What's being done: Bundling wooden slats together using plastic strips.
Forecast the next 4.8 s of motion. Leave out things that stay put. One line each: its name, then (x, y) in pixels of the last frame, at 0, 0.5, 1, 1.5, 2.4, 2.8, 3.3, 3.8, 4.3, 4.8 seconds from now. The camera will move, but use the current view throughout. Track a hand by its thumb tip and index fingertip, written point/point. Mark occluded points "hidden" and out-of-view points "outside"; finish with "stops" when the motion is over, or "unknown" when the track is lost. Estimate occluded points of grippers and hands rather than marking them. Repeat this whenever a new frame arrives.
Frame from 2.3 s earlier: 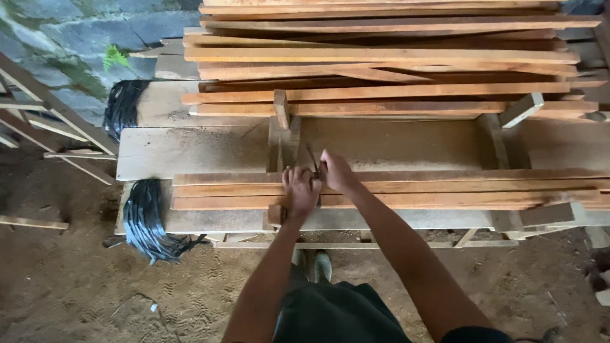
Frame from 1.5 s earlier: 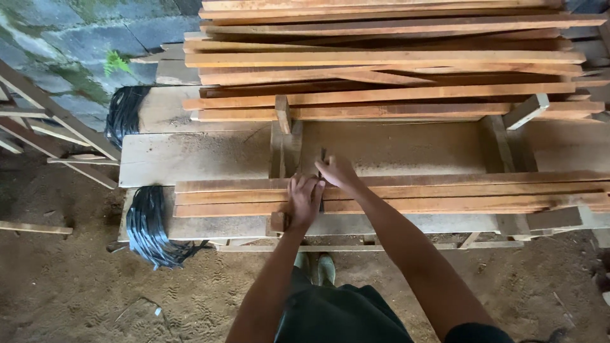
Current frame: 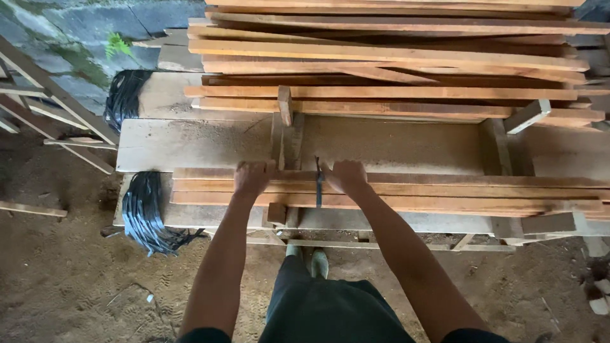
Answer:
dark plastic strip: hidden hidden hidden hidden hidden hidden hidden (139, 233) (238, 210) (298, 227)
left hand: (274, 164)/(268, 173) (276, 166)/(265, 174) (278, 178)/(273, 165) (243, 195)/(233, 169) (186, 198)/(187, 188) (160, 194)/(155, 193) (132, 189)/(136, 188) (143, 210)/(148, 214) (240, 232)/(240, 228) (304, 230)/(305, 220)
right hand: (320, 166)/(339, 179) (320, 167)/(339, 179) (324, 156)/(337, 172) (248, 186)/(278, 174) (241, 202)/(258, 166) (237, 201)/(256, 165) (230, 203)/(255, 167) (224, 200)/(249, 168) (236, 209)/(234, 207) (305, 245)/(307, 248)

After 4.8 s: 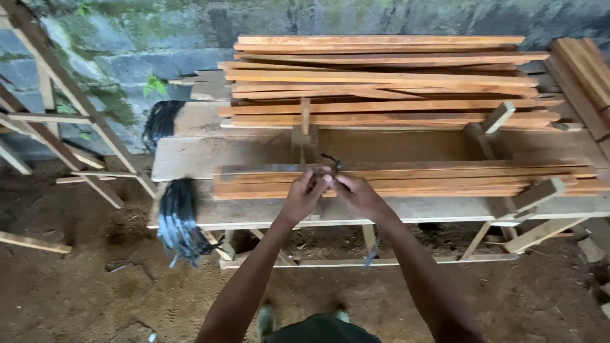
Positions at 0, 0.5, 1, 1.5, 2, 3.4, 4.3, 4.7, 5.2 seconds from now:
dark plastic strip: (324, 174) (328, 164) (314, 126) (388, 135) (433, 132) (477, 157) (465, 154) (460, 162) (457, 163)
left hand: (329, 178)/(328, 172) (328, 157)/(335, 158) (298, 121)/(305, 122) (407, 143)/(407, 142) (442, 132)/(446, 133) (438, 180)/(423, 151) (446, 220)/(454, 215) (445, 200)/(442, 195) (439, 207)/(448, 201)
right hand: (332, 184)/(332, 192) (394, 188)/(391, 181) (454, 167)/(459, 168) (424, 149)/(421, 126) (463, 139)/(456, 140) (460, 151)/(459, 155) (467, 155)/(460, 155) (463, 159)/(458, 160) (463, 153)/(465, 158)

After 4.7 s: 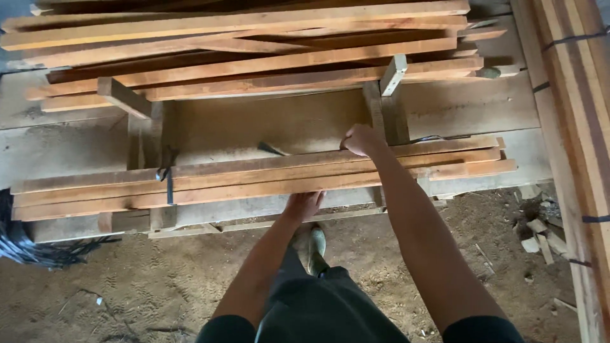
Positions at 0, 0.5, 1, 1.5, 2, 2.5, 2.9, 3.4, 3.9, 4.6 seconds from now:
dark plastic strip: (345, 147) (338, 151) (326, 190) (344, 165) (345, 181) (358, 154) (345, 149) stops
left hand: (325, 195)/(324, 187) (316, 204)/(324, 198) (319, 216)/(329, 204) (331, 222)/(329, 209) (337, 235)/(343, 227) (357, 164)/(359, 161) (348, 130)/(344, 126) (351, 137)/(346, 134) (353, 138)/(349, 136) (348, 137)/(346, 142)
right hand: (347, 145)/(345, 143) (345, 139)/(348, 144) (347, 153)/(348, 147) (353, 201)/(352, 181) (351, 211)/(347, 198) (373, 115)/(358, 113) (358, 130)/(356, 127) (356, 134)/(359, 137) (355, 132)/(354, 134) (362, 139)/(361, 135)

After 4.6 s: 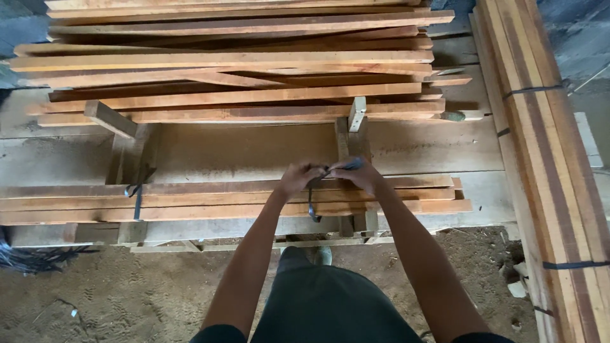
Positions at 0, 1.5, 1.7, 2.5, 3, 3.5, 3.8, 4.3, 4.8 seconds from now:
left hand: (320, 171)/(319, 174) (299, 158)/(302, 161) (305, 158)/(306, 159) (317, 173)/(315, 173) (318, 173)/(317, 169) (325, 181)/(320, 173) (317, 174)/(314, 171) (317, 172)/(313, 174) (317, 174)/(311, 174)
right hand: (333, 173)/(333, 170) (336, 153)/(338, 151) (330, 156)/(333, 154) (329, 150)/(338, 164) (327, 160)/(326, 166) (321, 165)/(326, 174) (324, 166)/(324, 164) (320, 155)/(332, 159) (324, 154)/(338, 158)

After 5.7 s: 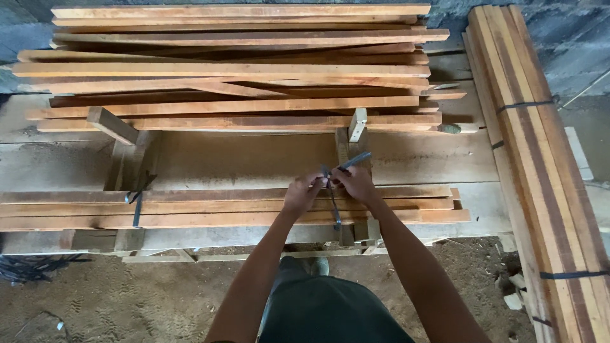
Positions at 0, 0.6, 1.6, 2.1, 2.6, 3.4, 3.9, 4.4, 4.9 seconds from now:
left hand: (324, 183)/(323, 177) (319, 180)/(319, 180) (321, 179)/(317, 177) (321, 186)/(320, 189) (323, 174)/(320, 176) (329, 183)/(331, 185) (316, 176)/(321, 181) stops
right hand: (331, 167)/(337, 177) (334, 167)/(338, 176) (335, 178)/(334, 176) (337, 175)/(343, 179) (327, 183)/(331, 181) (335, 170)/(339, 176) (332, 165)/(337, 168) (337, 160)/(343, 162) (339, 160)/(333, 169)

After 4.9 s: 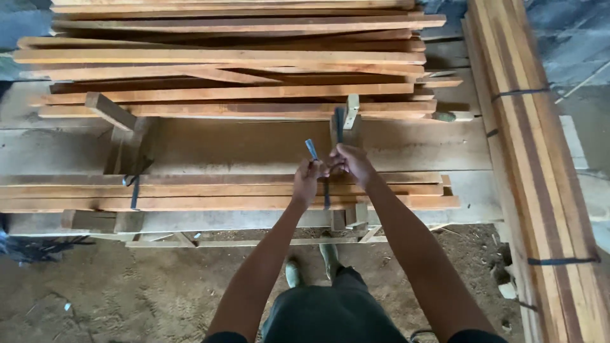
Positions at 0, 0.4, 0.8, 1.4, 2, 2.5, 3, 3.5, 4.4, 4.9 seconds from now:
left hand: (318, 159)/(322, 164) (318, 158)/(324, 165) (320, 168)/(325, 174) (312, 170)/(318, 174) (317, 164)/(322, 170) (316, 172)/(321, 177) (310, 167)/(316, 171) (313, 168)/(317, 175) (314, 164)/(317, 169) (309, 166)/(310, 171)
right hand: (335, 145)/(330, 153) (335, 146)/(334, 152) (335, 140)/(334, 145) (313, 143)/(319, 152) (313, 147)/(316, 156) (325, 137)/(327, 150) (302, 157)/(308, 160) (314, 139)/(316, 153) (307, 156)/(312, 160) (312, 138)/(313, 149)

